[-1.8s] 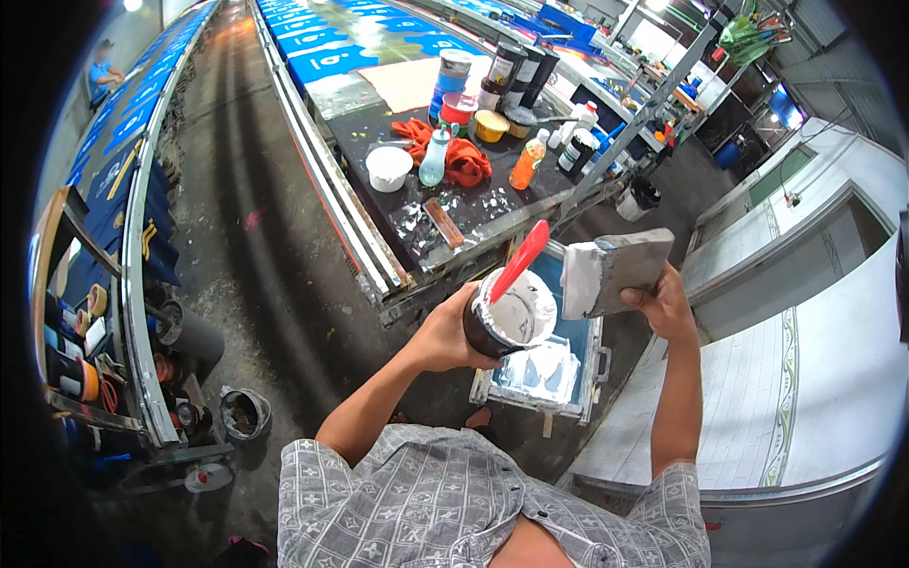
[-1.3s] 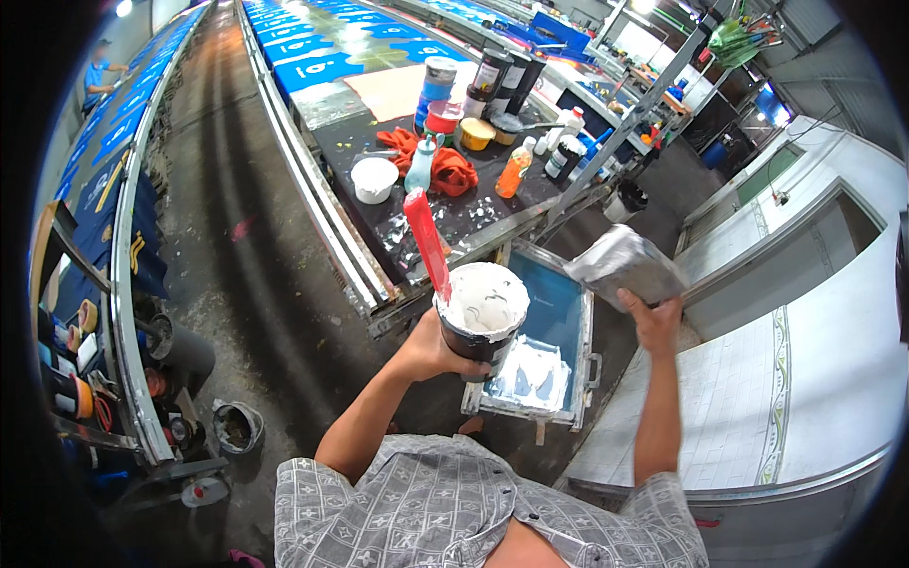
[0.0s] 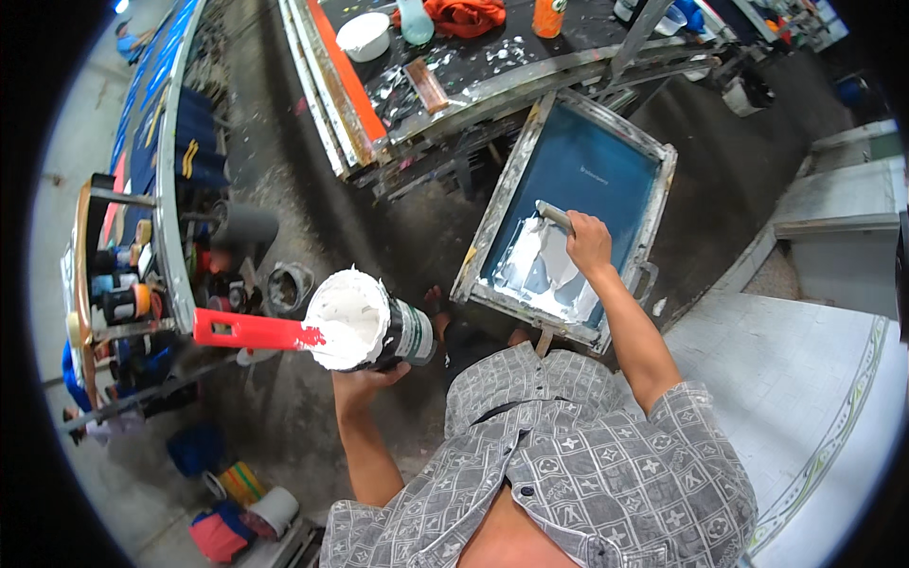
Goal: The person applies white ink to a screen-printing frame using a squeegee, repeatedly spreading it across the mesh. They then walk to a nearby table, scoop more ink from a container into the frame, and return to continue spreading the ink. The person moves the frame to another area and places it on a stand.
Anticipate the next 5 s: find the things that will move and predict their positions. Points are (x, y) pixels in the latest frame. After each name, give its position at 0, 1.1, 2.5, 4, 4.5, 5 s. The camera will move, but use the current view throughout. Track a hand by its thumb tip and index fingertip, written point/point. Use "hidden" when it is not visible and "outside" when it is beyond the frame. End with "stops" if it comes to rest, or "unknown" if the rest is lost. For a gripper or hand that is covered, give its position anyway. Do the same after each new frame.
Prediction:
black tub of white ink with red spatula: (369, 325) (374, 356) (583, 238) (397, 316) (399, 319) (502, 257)
ink-stained squeegee: (555, 217) (544, 296) (700, 292) (583, 295) (562, 293) (632, 203)
left hand: (405, 370)/(372, 327) (418, 391)/(376, 354) (590, 310)/(580, 203) (434, 361)/(405, 321) (437, 366)/(410, 321) (514, 318)/(491, 228)
right hand: (574, 228)/(569, 215) (560, 287)/(555, 287) (694, 313)/(705, 291) (599, 305)/(596, 294) (570, 303)/(564, 286) (632, 226)/(644, 194)

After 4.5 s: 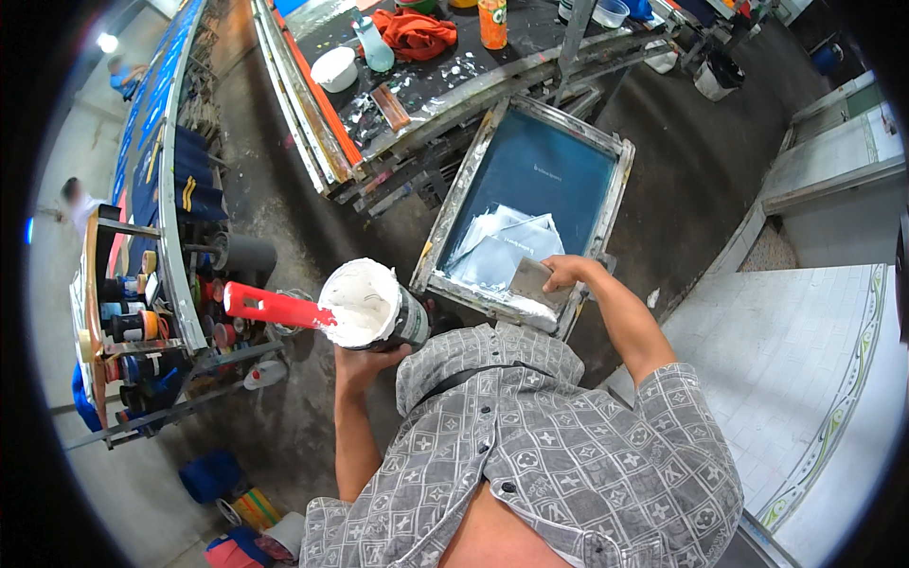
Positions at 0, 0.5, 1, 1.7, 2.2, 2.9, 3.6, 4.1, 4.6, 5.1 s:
black tub of white ink with red spatula: (372, 307) (449, 242) (482, 230) (417, 236) (466, 241) (359, 335) (395, 309) (435, 247) (393, 55) (407, 59)
ink-stained squeegee: (538, 285) (561, 175) (578, 195) (588, 146) (561, 198) (509, 259) (508, 224) (522, 230) (600, 301) (527, 319)
left hand: (409, 348)/(383, 308) (471, 295)/(443, 217) (501, 288)/(468, 196) (464, 288)/(426, 211) (497, 299)/(473, 207) (398, 374)/(357, 333) (439, 346)/(398, 299) (455, 299)/(433, 223) (417, 84)/(383, 66) (460, 214)/(456, 181)
right hand: (547, 293)/(540, 279) (564, 195)/(572, 165) (597, 207)/(582, 193) (596, 180)/(595, 133) (567, 221)/(566, 182) (530, 268)/(522, 260) (520, 233)/(516, 208) (530, 243)/(530, 220) (617, 323)/(620, 310) (531, 342)/(547, 321)

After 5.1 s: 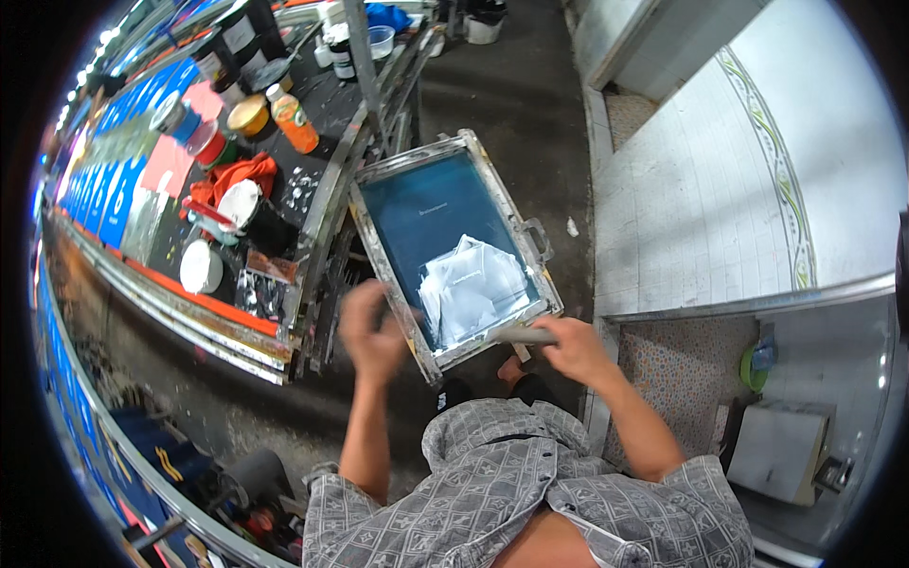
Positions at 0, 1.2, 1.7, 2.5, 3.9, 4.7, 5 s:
ink-stained squeegee: (523, 337) (476, 165) (567, 67) (563, 9) outside outside outside
screen-printing frame with blue mesh: (452, 251) (588, 99) (580, 74) (577, 8) outside outside outside
left hand: (411, 310)/(387, 288) (468, 162)/(475, 160) (558, 68)/(556, 60) (560, 10)/(557, 8) outside outside outside
right hand: (540, 349)/(537, 325) (668, 144)/(668, 143) (616, 81)/(615, 74) outside (584, 26)/(583, 27) (585, 1)/(585, 2) (586, 1)/(586, 2)

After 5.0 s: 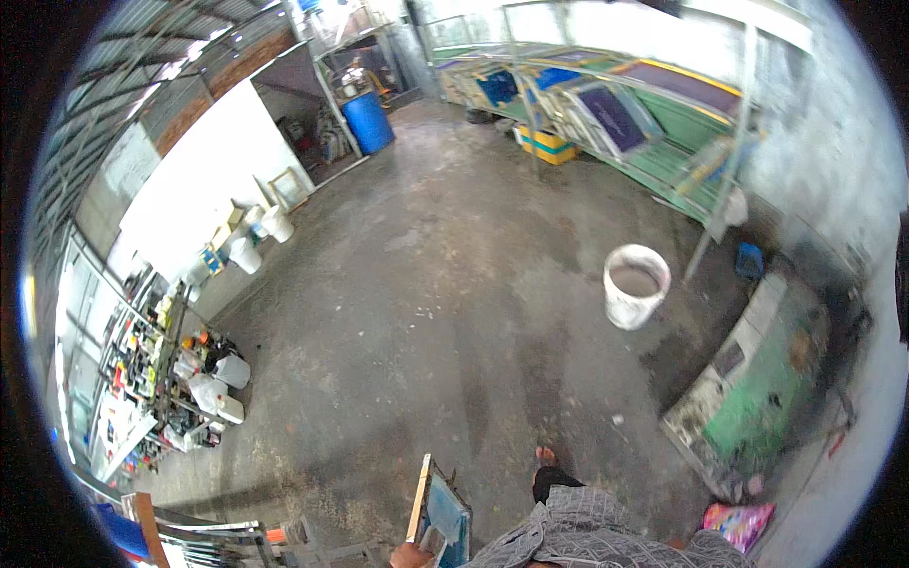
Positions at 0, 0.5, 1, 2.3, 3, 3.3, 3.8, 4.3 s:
ink-stained squeegee: (432, 542) (364, 381) (343, 262) (378, 98) (394, 90) (391, 91) (388, 88) (382, 89)
screen-printing frame with blue mesh: (442, 518) (373, 365) (349, 252) (383, 92) (403, 86) (399, 86) (395, 83) (389, 84)
left hand: (431, 549)/(416, 551) (363, 387)/(354, 390) (344, 260)/(340, 265) (377, 99)/(375, 100) (393, 89)/(393, 91) (390, 91)/(391, 92) (386, 88)/(387, 89) (381, 88)/(382, 90)
right hand: (656, 536)/(657, 538) (520, 257)/(518, 259) (477, 251)/(482, 255) (418, 110)/(421, 112) (417, 87)/(417, 89) (414, 82)/(414, 84) (407, 78)/(407, 79) (399, 78)/(400, 80)

